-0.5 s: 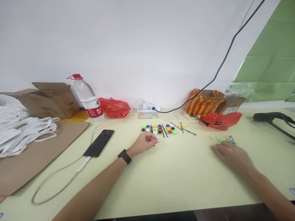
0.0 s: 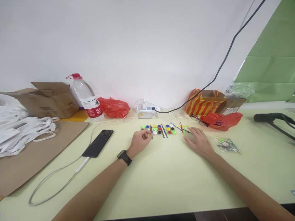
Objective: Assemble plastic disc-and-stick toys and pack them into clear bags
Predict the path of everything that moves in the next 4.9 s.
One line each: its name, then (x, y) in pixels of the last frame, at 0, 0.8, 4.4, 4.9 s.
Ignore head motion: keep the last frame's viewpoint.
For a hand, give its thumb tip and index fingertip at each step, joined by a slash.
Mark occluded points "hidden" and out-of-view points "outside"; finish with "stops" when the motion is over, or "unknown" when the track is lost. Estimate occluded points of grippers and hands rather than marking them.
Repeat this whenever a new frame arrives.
right hand: (186, 138)/(187, 129) (177, 131)/(175, 129) unknown

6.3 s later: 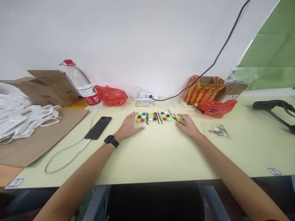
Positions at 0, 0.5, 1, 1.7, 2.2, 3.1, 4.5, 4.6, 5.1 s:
white plastic disc: (166, 113) (166, 113) (166, 113) (166, 113) (166, 113) (169, 124) stops
black plastic disc: (168, 115) (168, 115) (168, 115) (168, 115) (168, 115) (173, 126) hidden hidden (176, 123)
yellow plastic disc: (164, 116) (164, 116) (164, 116) (164, 116) (164, 116) (164, 116) (164, 116) (159, 138) (151, 137)
red plastic disc: (165, 119) (165, 119) (165, 119) (162, 129) (160, 139) (154, 137) hidden hidden hidden
red plastic stick: (176, 118) (175, 119) hidden hidden (183, 117) stops
blue plastic stick: (171, 114) (171, 114) (171, 114) (170, 112) (168, 108) stops
yellow plastic stick: (177, 120) (175, 119) (175, 116) hidden hidden hidden (163, 118) stops
left hand: (143, 128)/(139, 113) (139, 124)/(138, 115) (143, 126)/(146, 120) (155, 128)/(158, 124) (162, 149)/(162, 125) (159, 143)/(164, 136) (153, 134)/(158, 131) (156, 139)/(162, 135) (155, 137)/(153, 138)
right hand: (177, 123)/(177, 115) (177, 123)/(175, 119) (177, 120)/(175, 117) (167, 121)/(164, 115) (162, 146)/(157, 132) (169, 131)/(166, 121) (174, 126)/(168, 124) (174, 126)/(169, 125) (174, 125)/(172, 123)

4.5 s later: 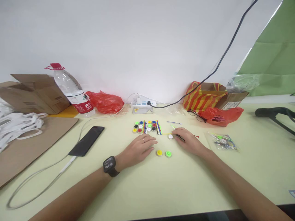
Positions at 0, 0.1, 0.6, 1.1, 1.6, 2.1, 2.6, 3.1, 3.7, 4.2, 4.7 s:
white plastic disc: (171, 136) (171, 136) (171, 136) (171, 136) (171, 136) (171, 136) (171, 136) (171, 136) (167, 146) (159, 154) (159, 151)
green plastic disc: (168, 153) (168, 153) (168, 153) (168, 154) (153, 145) (145, 147) hidden hidden (139, 140) stops
yellow plastic disc: (159, 153) (159, 153) (150, 152) (147, 150) (143, 149) (142, 149) hidden hidden (136, 144) stops
white plastic stick: hidden hidden hidden hidden hidden hidden (184, 129) (185, 133) (164, 145) (154, 155) (155, 150)
left hand: (153, 149)/(159, 145) (157, 156)/(163, 151) (155, 152)/(153, 154) (166, 175)/(173, 160) (146, 145)/(147, 149) (150, 146)/(148, 149) (146, 143)/(152, 145) (149, 145)/(154, 144) (159, 159)/(164, 144) (162, 160)/(160, 154) (161, 155)/(159, 153)
right hand: (176, 138)/(170, 135) (176, 138)/(171, 136) (176, 137)/(173, 134) (177, 137)/(174, 134) (178, 138)/(176, 137) (178, 136)/(176, 135) (182, 130)/(179, 127) (181, 134)/(177, 134) (169, 142)/(165, 142) (160, 151)/(158, 151) (159, 151)/(162, 149)

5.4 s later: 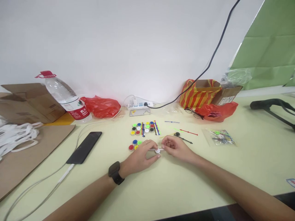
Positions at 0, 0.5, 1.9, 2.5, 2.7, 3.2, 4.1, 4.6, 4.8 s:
white plastic disc: (158, 151) (159, 153) (159, 153) (159, 154) hidden hidden (160, 143) (169, 144) (176, 141)
black plastic disc: (177, 134) hidden (178, 134) (170, 142) (170, 143) (170, 143) (166, 155) stops
white plastic stick: (157, 150) (159, 153) (161, 156) (159, 152) (160, 149) (159, 148) (160, 143) (165, 145) (173, 143)
black plastic stick: (184, 139) hidden hidden (170, 147) (170, 149) (172, 133) (171, 152) (172, 148) (179, 143)
left hand: (159, 156)/(159, 152) (151, 139)/(153, 140) (157, 152)/(158, 144) (160, 160)/(163, 156) (160, 161)/(162, 158) (154, 152)/(161, 153) (155, 153)/(160, 152) (161, 165)/(166, 164) (161, 166)/(168, 160)
right hand: (161, 147)/(163, 147) (170, 132)/(169, 140) (177, 136)/(181, 136) (176, 151)/(168, 142) (180, 149)/(171, 144) (176, 136)/(175, 138) (166, 153)/(163, 148) (170, 147)/(167, 148) (180, 144)/(176, 144)

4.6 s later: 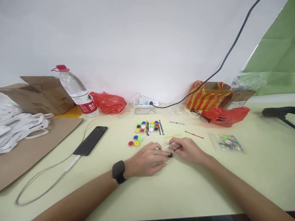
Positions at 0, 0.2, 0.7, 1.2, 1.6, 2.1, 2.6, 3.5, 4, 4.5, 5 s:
white plastic disc: (173, 144) (180, 143) (184, 142) (189, 142) stops
black plastic disc: (170, 155) (170, 155) (163, 154) (161, 151) (160, 146) (161, 148) (161, 146) (160, 146) (162, 147) (159, 143) (156, 139)
white plastic stick: (169, 145) (177, 144) (182, 142) (191, 139) stops
black plastic stick: (177, 149) (185, 144) (186, 139) (165, 144) (163, 139) (157, 150) (157, 148) (158, 151) (163, 150) (159, 144) (160, 143)
left hand: (164, 165)/(169, 164) (165, 166)/(172, 160) (163, 159)/(168, 154) (162, 155)/(163, 151) (164, 152)/(163, 147) (165, 153)/(165, 147) (163, 150)/(164, 145) (161, 153)/(165, 141) (163, 148)/(163, 144) (159, 142)/(161, 140) (156, 138)/(158, 136)
right hand: (174, 148)/(171, 149) (184, 146)/(180, 146) (186, 143)/(182, 141) (169, 145)/(165, 145) (169, 147)/(165, 143) (169, 147)/(165, 147) (169, 149)/(165, 149) (172, 149)/(166, 150) (177, 144)/(173, 131) (182, 143)/(189, 152) (181, 139)/(186, 149)

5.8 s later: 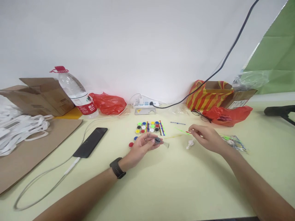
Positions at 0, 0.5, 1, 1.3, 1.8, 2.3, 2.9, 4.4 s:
white plastic disc: (191, 143) (192, 142) (187, 142) (187, 143) (186, 143) (185, 144) hidden hidden
black plastic disc: (158, 140) (157, 141) (159, 142) (161, 146) (162, 158) (163, 158) (187, 146) hidden
green plastic disc: (140, 140) (140, 140) (140, 140) (140, 140) (140, 140) (140, 140) (140, 140) (163, 155)
white plastic stick: (190, 144) (187, 142) (183, 142) (185, 143) (191, 145) (191, 145) hidden hidden
black plastic stick: (162, 142) (159, 136) (161, 139) (166, 148) (161, 164) (159, 158) (181, 144) hidden
left hand: (156, 140)/(156, 138) (157, 140)/(156, 139) (158, 141)/(158, 141) (161, 145)/(161, 145) (165, 150)/(163, 151) (158, 147)/(161, 146) (145, 141)/(143, 139) (163, 158)/(167, 157)
right hand: (193, 133)/(191, 135) (190, 143)/(192, 146) (184, 143)/(185, 144) (171, 155)/(166, 141) (167, 157)/(163, 155) (164, 161)/(163, 162) (188, 148)/(188, 147) (183, 138)/(179, 136)

